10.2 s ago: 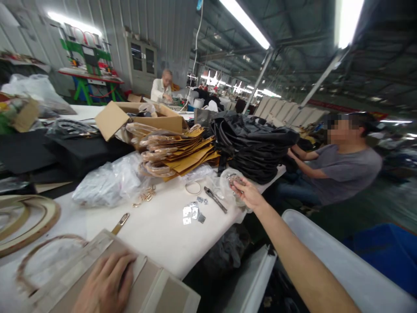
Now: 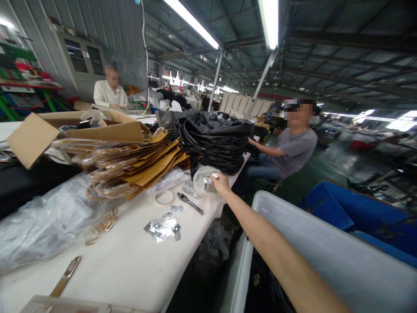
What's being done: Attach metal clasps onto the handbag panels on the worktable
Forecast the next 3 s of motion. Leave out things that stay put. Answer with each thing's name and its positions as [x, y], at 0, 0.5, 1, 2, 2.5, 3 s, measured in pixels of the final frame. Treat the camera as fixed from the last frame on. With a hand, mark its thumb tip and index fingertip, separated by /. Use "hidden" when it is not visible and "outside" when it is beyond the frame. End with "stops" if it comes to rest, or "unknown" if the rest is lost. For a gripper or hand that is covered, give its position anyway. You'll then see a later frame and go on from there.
right hand: [209, 176]/[209, 177] [211, 177]/[208, 178] [168, 211]/[164, 205] [212, 189]/[213, 185] [205, 188]/[200, 182] unknown

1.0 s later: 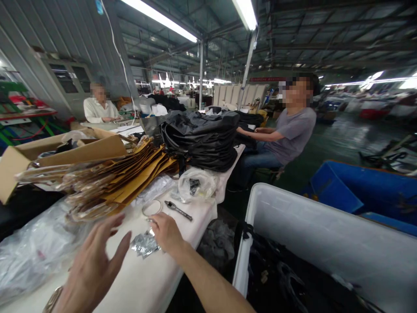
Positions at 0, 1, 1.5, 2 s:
right hand: [151, 226]/[146, 220] [202, 192]/[203, 188] [193, 193]/[189, 187] unknown

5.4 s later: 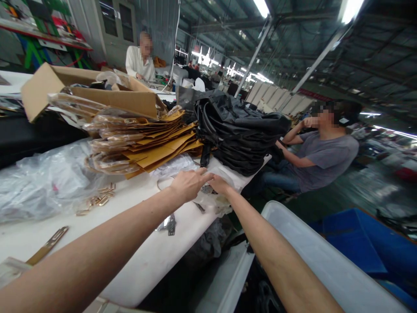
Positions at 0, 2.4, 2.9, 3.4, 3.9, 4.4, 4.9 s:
left hand: [195, 183]/[213, 177] [196, 187]/[217, 169] [189, 197]/[211, 174] [195, 195]/[214, 171] [199, 199]/[216, 175] [198, 201]/[213, 175] [200, 200]/[210, 172]
right hand: [210, 182]/[204, 180] [210, 181]/[209, 177] [209, 192]/[206, 185] [216, 182]/[210, 180] [221, 193]/[218, 188] [221, 199]/[217, 196] [224, 190]/[216, 186]

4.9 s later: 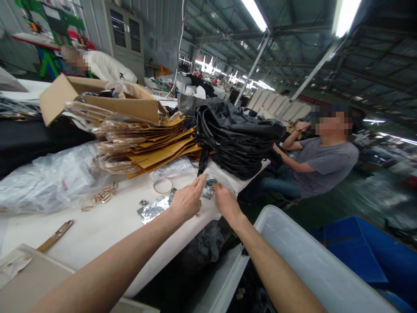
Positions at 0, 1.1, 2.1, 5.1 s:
left hand: [196, 200]/[206, 174] [197, 205]/[205, 178] [197, 200]/[209, 179] [195, 200]/[197, 179]
right hand: [219, 192]/[212, 188] [214, 184]/[208, 183] [141, 224]/[136, 214] [209, 184]/[202, 181]

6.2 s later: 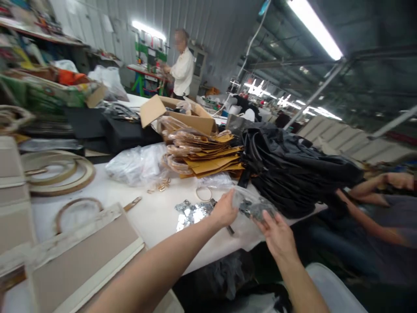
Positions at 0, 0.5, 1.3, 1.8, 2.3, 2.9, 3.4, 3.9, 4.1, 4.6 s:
beige handbag panel with ring handles: [101, 270] [101, 270] [101, 270] [101, 270] [101, 270] [101, 270] [111, 283] [111, 272] [106, 283] [102, 295]
small packet of gray metal plates: [258, 210] [215, 209] hidden hidden hidden hidden hidden hidden hidden hidden
left hand: [235, 209]/[233, 190] [191, 195]/[194, 183] [185, 232]/[188, 209] [192, 217]/[194, 201] [182, 234]/[189, 214] [144, 247]/[158, 223] [55, 280]/[42, 244] [56, 253]/[55, 225] [42, 263]/[53, 232] [50, 260]/[58, 239]
right hand: [262, 210]/[264, 207] [216, 210]/[217, 205] [195, 215]/[194, 202] [198, 209]/[196, 199] [203, 209]/[199, 203] [183, 234]/[180, 223] [172, 240]/[171, 229] [139, 261]/[142, 249] [134, 271]/[136, 260] [125, 283]/[128, 273]

